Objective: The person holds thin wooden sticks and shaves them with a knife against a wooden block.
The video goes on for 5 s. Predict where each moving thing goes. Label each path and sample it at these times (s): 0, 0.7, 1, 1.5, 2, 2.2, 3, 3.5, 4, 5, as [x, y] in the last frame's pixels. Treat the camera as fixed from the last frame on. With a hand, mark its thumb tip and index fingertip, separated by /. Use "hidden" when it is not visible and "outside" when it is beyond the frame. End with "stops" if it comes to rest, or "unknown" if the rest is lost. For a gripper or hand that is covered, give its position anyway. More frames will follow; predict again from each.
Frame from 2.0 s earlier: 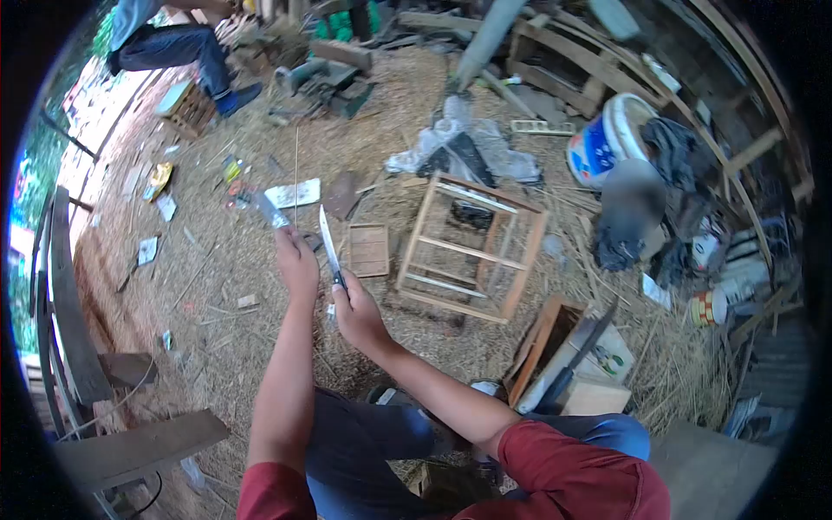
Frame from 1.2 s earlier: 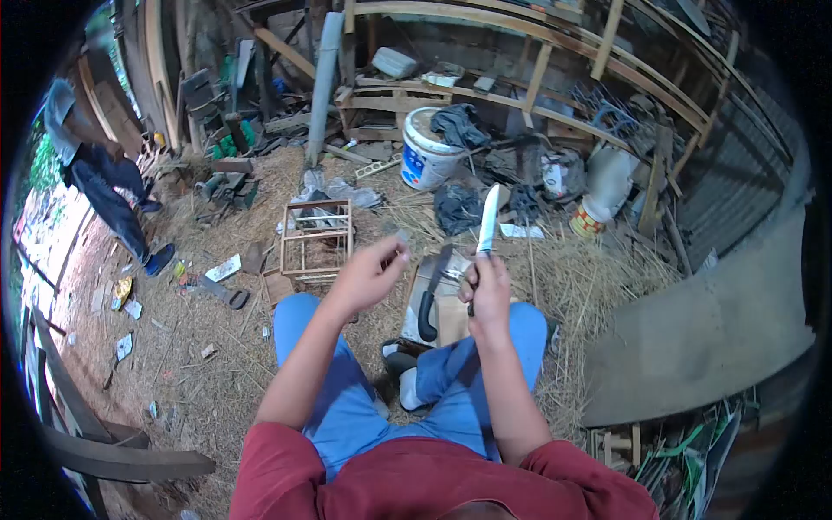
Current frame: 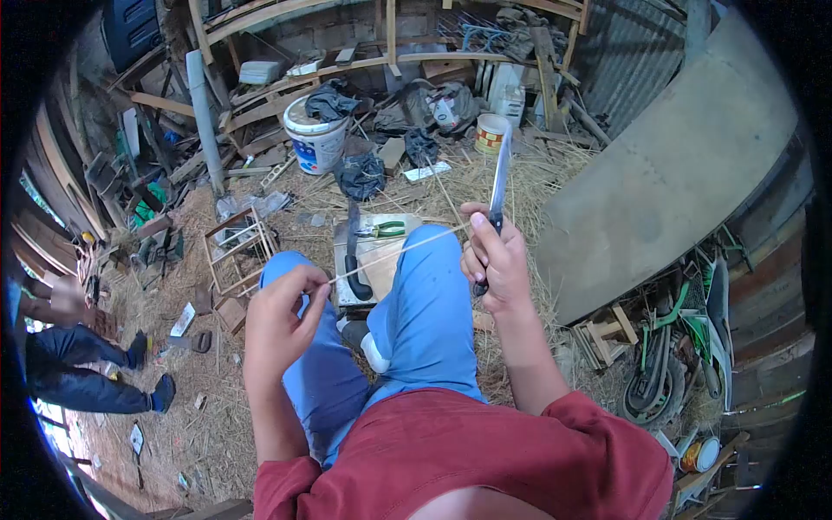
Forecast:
small knife with black handle: [497, 201] [449, 184] [430, 175] [323, 209] [294, 252] [291, 256] [287, 271] [281, 259] [297, 215] [312, 209]
thin wooden stick: [397, 252] [407, 241] [391, 226] [321, 230] [298, 220] [288, 219] [296, 235] [283, 219] [301, 191] [304, 247]
left hand: [323, 288]/[318, 286] [380, 267]/[384, 261] [366, 263]/[367, 261] [316, 257]/[317, 251] [295, 266]/[309, 267] [285, 270]/[299, 272] [284, 280]/[300, 296] [281, 263]/[296, 271] [297, 215]/[308, 243] [300, 262]/[315, 275]
right hand: [475, 218]/[471, 225] [434, 212]/[428, 219] [427, 198]/[411, 201] [356, 222]/[359, 236] [317, 261]/[326, 242] [314, 262]/[329, 245] [312, 275]/[340, 255] [305, 259]/[328, 242] [322, 218]/[344, 205] [332, 226]/[366, 220]

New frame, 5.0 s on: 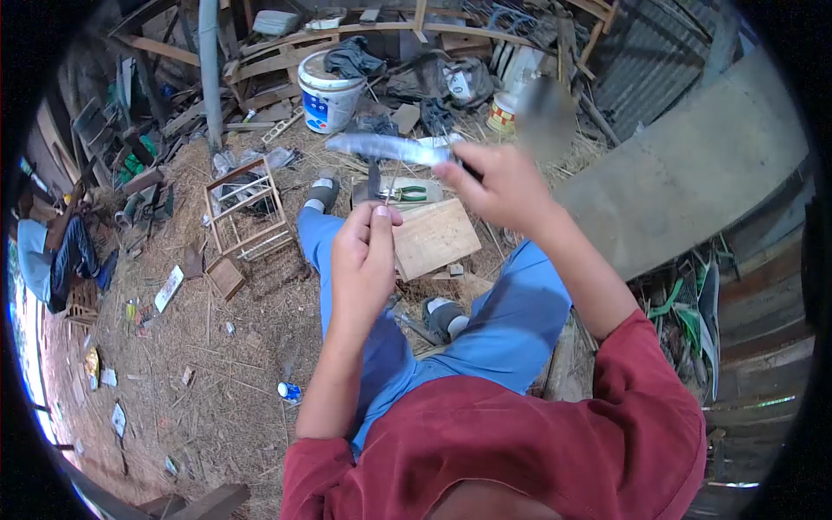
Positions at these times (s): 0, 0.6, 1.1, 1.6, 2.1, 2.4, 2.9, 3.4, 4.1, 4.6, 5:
small knife with black handle: [406, 151] [419, 113] [448, 128] [421, 168] [420, 171] [452, 133] [418, 168] [423, 164] stops
thin wooden stick: [389, 194] [393, 153] [426, 152] stops
left hand: [383, 210]/[397, 228] [386, 186]/[394, 196] [420, 173]/[423, 178] [418, 174]/[421, 178] [422, 174]/[427, 178] [424, 163]/[428, 169] [417, 172]/[419, 182] [427, 165]/[423, 178] [429, 163]/[426, 177] [430, 165]/[427, 182] [425, 165]/[421, 183]
right hand: [436, 172]/[463, 173] [435, 126]/[449, 138] [455, 138]/[464, 149] [439, 168]/[449, 172] [436, 175]/[449, 178] [459, 144]/[470, 156] [432, 174]/[443, 176] [437, 170]/[453, 173] stops

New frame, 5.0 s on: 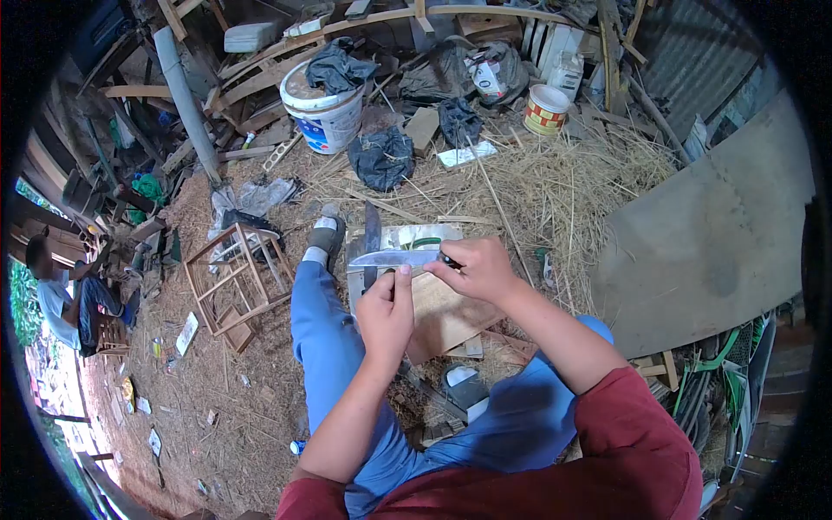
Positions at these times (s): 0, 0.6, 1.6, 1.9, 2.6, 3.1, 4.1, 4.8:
small knife with black handle: [407, 259] [401, 270] [398, 272] [398, 269] [398, 261] [393, 267] [378, 278] [383, 279]
thin wooden stick: [408, 242] [400, 251] [393, 257] [393, 254] [384, 254] [374, 261] stops
left hand: [405, 269]/[404, 291] [398, 278]/[401, 294] [388, 282]/[388, 295] [390, 279]/[388, 297] [381, 282]/[393, 298] [378, 291]/[384, 294] [368, 287]/[374, 305] [372, 286]/[383, 304]
right hand: [427, 270]/[457, 266] [419, 279]/[447, 272] [417, 282]/[443, 274] [419, 280]/[449, 272] [418, 273]/[445, 269] [409, 279]/[436, 272] [396, 288]/[428, 280] [400, 289]/[427, 281]

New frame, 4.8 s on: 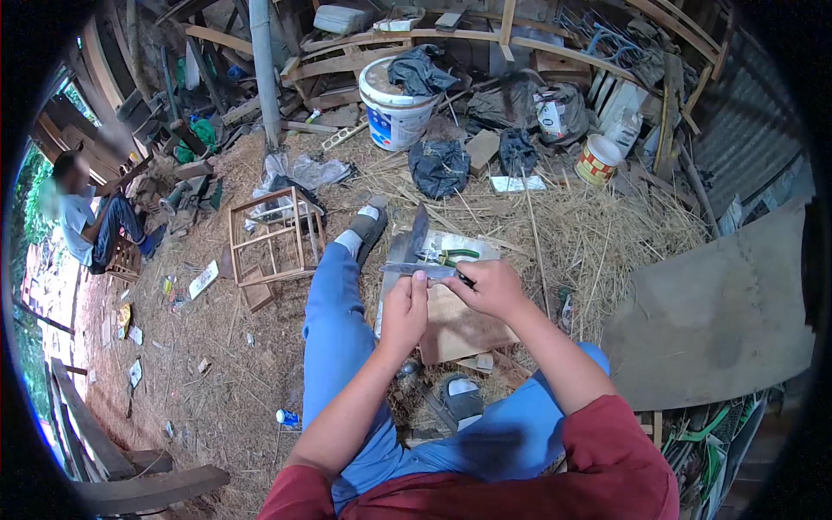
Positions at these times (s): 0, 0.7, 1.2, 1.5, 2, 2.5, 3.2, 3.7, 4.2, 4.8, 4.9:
small knife with black handle: [430, 270] [438, 271] [439, 270] [466, 242] [458, 238] [494, 240] [481, 280] [464, 313] [463, 328] [472, 346] [460, 346]
thin wooden stick: [425, 252] [436, 250] [437, 250] [433, 251] [452, 276] [459, 281] [449, 305] [442, 318] [436, 327] [445, 344] [445, 343]
left hand: [422, 273]/[424, 293] [428, 272]/[431, 290] [432, 272]/[435, 291] [426, 270]/[432, 287] [443, 291]/[440, 291] [435, 304]/[430, 303] [425, 324]/[424, 317] [426, 333]/[423, 324] [402, 333]/[406, 334] [417, 343]/[418, 341] [418, 341]/[419, 340]
right hand: [444, 283]/[468, 283] [452, 283]/[474, 281] [455, 280]/[478, 280] [471, 253]/[487, 264] [455, 266]/[458, 272] [482, 255]/[484, 261] [483, 295]/[490, 297] [463, 329]/[470, 336] [460, 344]/[463, 352] [466, 360]/[464, 370] [463, 361]/[461, 372]

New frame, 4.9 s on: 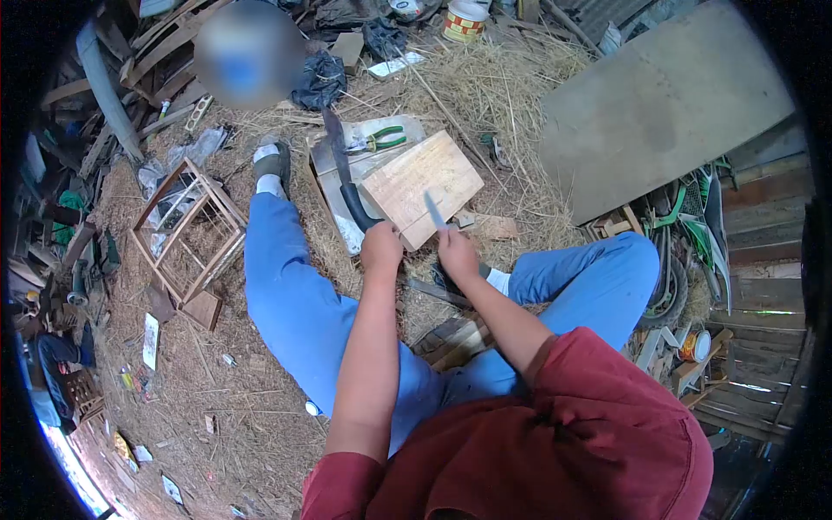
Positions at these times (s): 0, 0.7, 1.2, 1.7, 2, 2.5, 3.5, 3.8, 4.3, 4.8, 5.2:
small knife with black handle: [435, 214] [440, 209] [412, 232] [445, 207] [428, 217] [419, 222] [423, 221] [412, 230] [434, 209] [418, 228] [441, 209]
right hand: [448, 225]/[450, 239] [442, 222]/[445, 234] [423, 244]/[430, 253] [450, 222]/[452, 234] [436, 230]/[440, 240] [428, 237]/[432, 247] [431, 236]/[433, 250] [423, 243]/[427, 257] [435, 227]/[437, 238] [428, 241]/[429, 251] [436, 228]/[438, 235]

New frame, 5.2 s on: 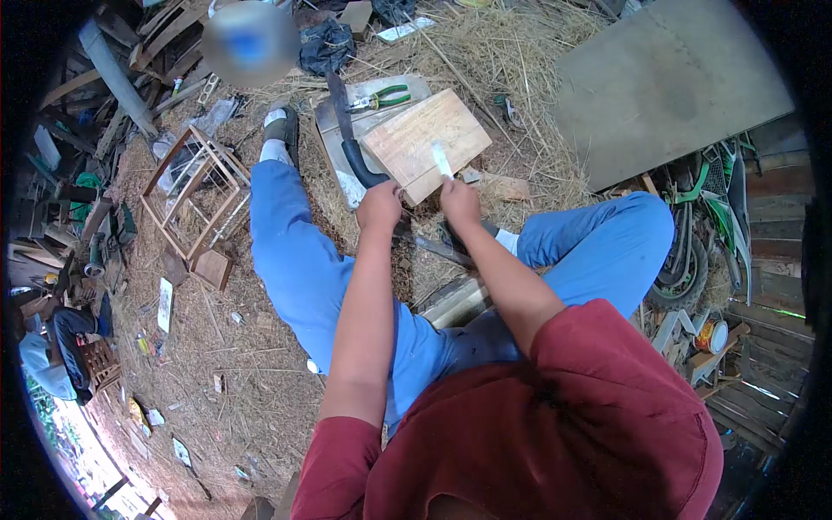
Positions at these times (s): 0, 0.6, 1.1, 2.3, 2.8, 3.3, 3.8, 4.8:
small knife with black handle: [443, 164] [418, 178] [443, 161] [402, 188] [439, 170] [417, 181] [440, 168] [473, 143]
right hand: [438, 183]/[441, 191] [430, 192]/[432, 202] [446, 174]/[448, 187] [418, 196]/[422, 207] [443, 184]/[444, 196] [428, 196]/[435, 206] [441, 183]/[440, 192] [457, 158]/[452, 164]

